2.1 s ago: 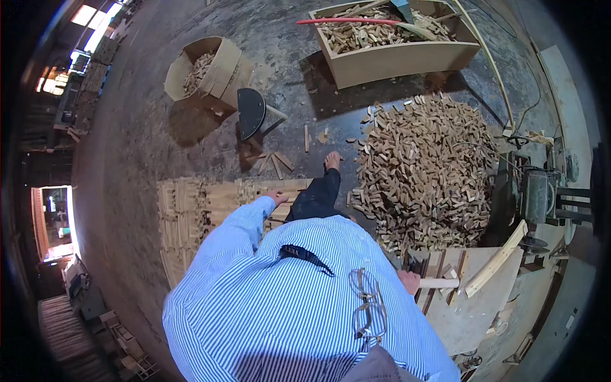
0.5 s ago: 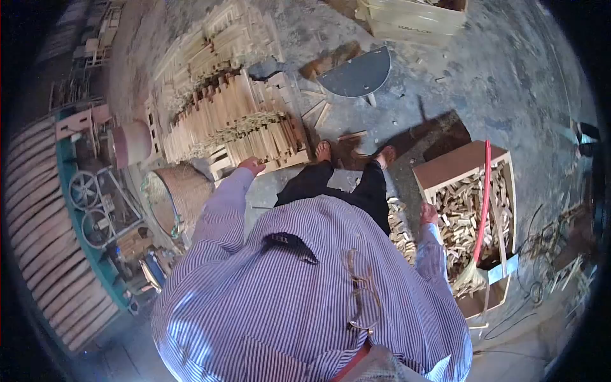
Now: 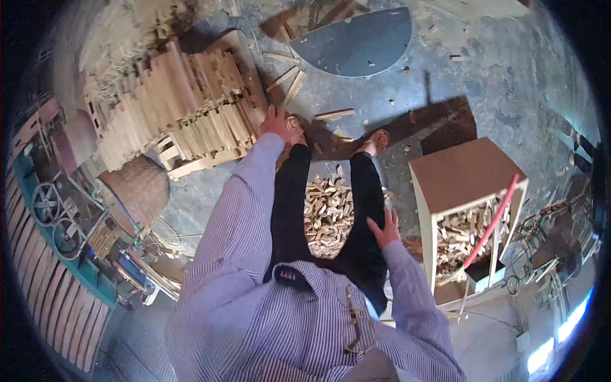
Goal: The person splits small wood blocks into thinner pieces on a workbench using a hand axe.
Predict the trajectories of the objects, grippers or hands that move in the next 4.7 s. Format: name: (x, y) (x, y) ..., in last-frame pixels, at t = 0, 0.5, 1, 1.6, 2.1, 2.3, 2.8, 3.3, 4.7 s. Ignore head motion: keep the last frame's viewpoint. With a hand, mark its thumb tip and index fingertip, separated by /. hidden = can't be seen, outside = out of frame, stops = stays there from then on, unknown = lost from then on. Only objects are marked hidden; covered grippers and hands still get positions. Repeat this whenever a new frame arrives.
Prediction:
bunch of short wooden sticks: (289, 83) (295, 78) (337, 114) (242, 132) hidden hidden hidden hidden hidden
bunch of thin wooden sticks: (284, 54) (284, 54) (284, 54) (284, 54) (284, 54) (287, 55) (294, 73) (226, 154) hidden
dark half-round stool: (355, 44) (355, 44) (355, 44) (355, 44) (355, 44) (355, 44) (355, 44) (355, 44) (375, 39)
left hand: (300, 132)/(281, 103) (297, 85)/(287, 73) (336, 117)/(337, 108) (249, 135)/(243, 133) (281, 74)/(285, 63) (288, 53)/(291, 46) (301, 72)/(300, 67) (223, 149)/(217, 142) (323, 44)/(305, 48)
right hand: (369, 222)/(387, 206) (366, 201)/(382, 187) (369, 200)/(384, 184) (363, 199)/(374, 186) (361, 192)/(374, 180) (363, 191)/(376, 179) (359, 190)/(370, 178) (353, 193)/(366, 183) (397, 62)/(386, 71)

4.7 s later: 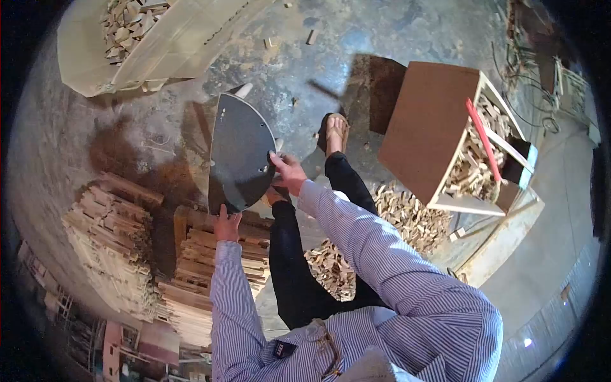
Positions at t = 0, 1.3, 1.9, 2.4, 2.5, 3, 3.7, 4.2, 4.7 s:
dark half-round stool: (240, 153) outside stops
cardboard box of wood scraps: (143, 40) (143, 40) (143, 40) (143, 40) (143, 40) (143, 40) (143, 40) (143, 40) outside
left hand: (222, 206)/(218, 211) (126, 185)/(131, 179) (24, 233)/(29, 225) unknown
right hand: (272, 155)/(277, 157) (330, 56)/(305, 84) (121, 70)/(145, 46) unknown

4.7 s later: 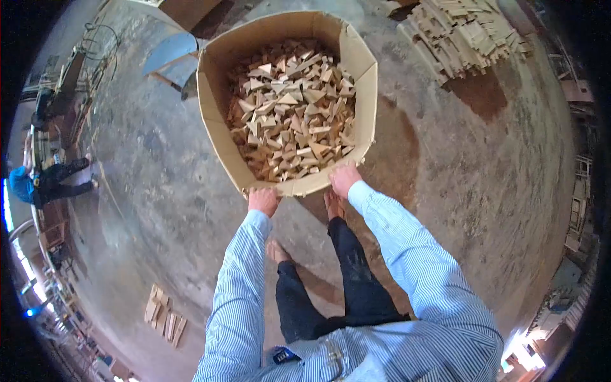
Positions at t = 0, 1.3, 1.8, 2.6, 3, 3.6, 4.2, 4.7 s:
cardboard box of wood scraps: (287, 105) (281, 205) (282, 216) (295, 233) (300, 205) stops
left hand: (281, 199)/(273, 195) (287, 299)/(282, 295) (286, 326)/(276, 312) (393, 329)/(387, 317) (426, 289)/(418, 279) (532, 137)/(524, 121) (541, 161)/(531, 157) (547, 68)/(543, 63)
right hand: (335, 179)/(337, 180) (324, 297)/(327, 296) (356, 332)/(363, 322) (444, 322)/(443, 319) (486, 303)/(486, 298) (533, 254)/(530, 252) (573, 170)/(571, 169) (578, 150)/(575, 152)

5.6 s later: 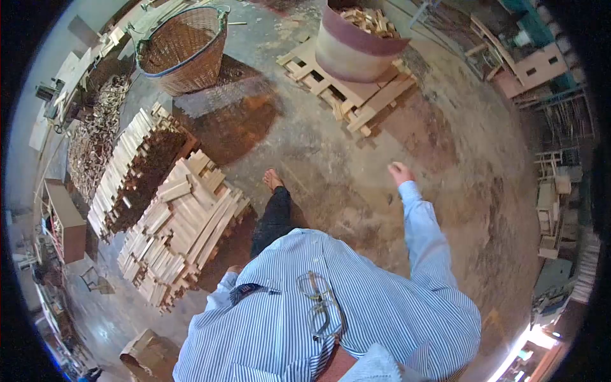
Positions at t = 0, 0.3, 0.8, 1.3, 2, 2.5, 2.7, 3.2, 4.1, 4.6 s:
large wicker basket: (184, 50) (184, 50) (184, 50) (184, 50) (203, 51) (242, 65) (251, 74) (258, 88) (303, 139) (318, 189)
left hand: (248, 268)/(245, 269) (241, 193)/(242, 194) (211, 152)/(212, 159) (282, 130)/(290, 139) (278, 130)/(282, 143) (300, 216)/(301, 221) (357, 222)/(358, 225) (392, 233)/(389, 235) (404, 326)/(401, 330) (401, 341)/(401, 340)
right hand: (386, 169)/(391, 165) (332, 141)/(337, 136) (280, 61)/(281, 56) (224, 17)/(220, 18) (233, 50)/(230, 49) (271, 94)/(269, 89) (286, 107)/(284, 101) (298, 125)/(297, 117) (351, 202)/(354, 194) (352, 255)/(357, 249)

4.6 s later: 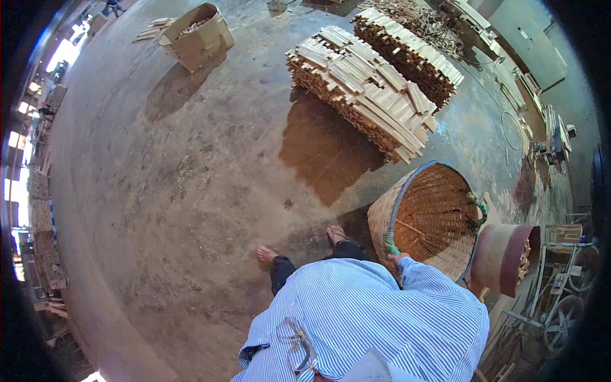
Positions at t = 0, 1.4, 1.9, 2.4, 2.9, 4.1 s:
large wicker basket: (428, 224) (239, 148) (220, 118) (221, 68) (230, 29) outside
left hand: (260, 326)/(257, 325) (128, 154)/(129, 157) (155, 47)/(156, 47) (166, 45)/(165, 49) outside outside
right hand: (387, 257)/(392, 262) (218, 155)/(214, 161) (195, 118)/(193, 127) (209, 70)/(205, 79) (221, 35)/(217, 39) outside

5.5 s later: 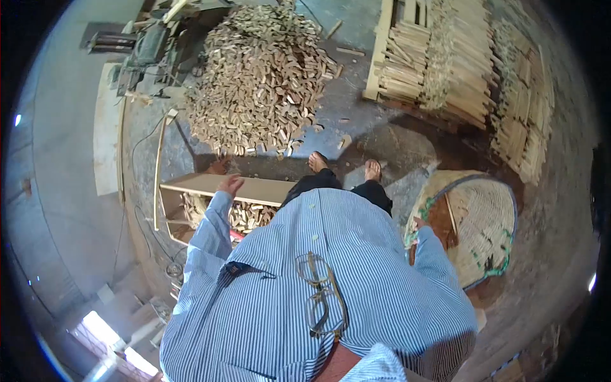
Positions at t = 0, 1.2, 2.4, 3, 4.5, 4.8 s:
large wicker basket: (462, 229) (429, 182) stops
metal dustpan with wooden handle: (204, 246) (204, 246) (205, 245) (195, 246) (252, 90) (276, 103)
left hand: (243, 182)/(241, 176) (233, 164)/(232, 165) (229, 248)/(231, 260) (215, 250)/(218, 252) (234, 118)/(228, 124) (260, 100)/(257, 102)
right hand: (413, 216)/(419, 223) (369, 152)/(377, 158) (294, 82)/(304, 76) (277, 95)/(284, 90) (272, 101)/(273, 104) (305, 122)/(302, 127)

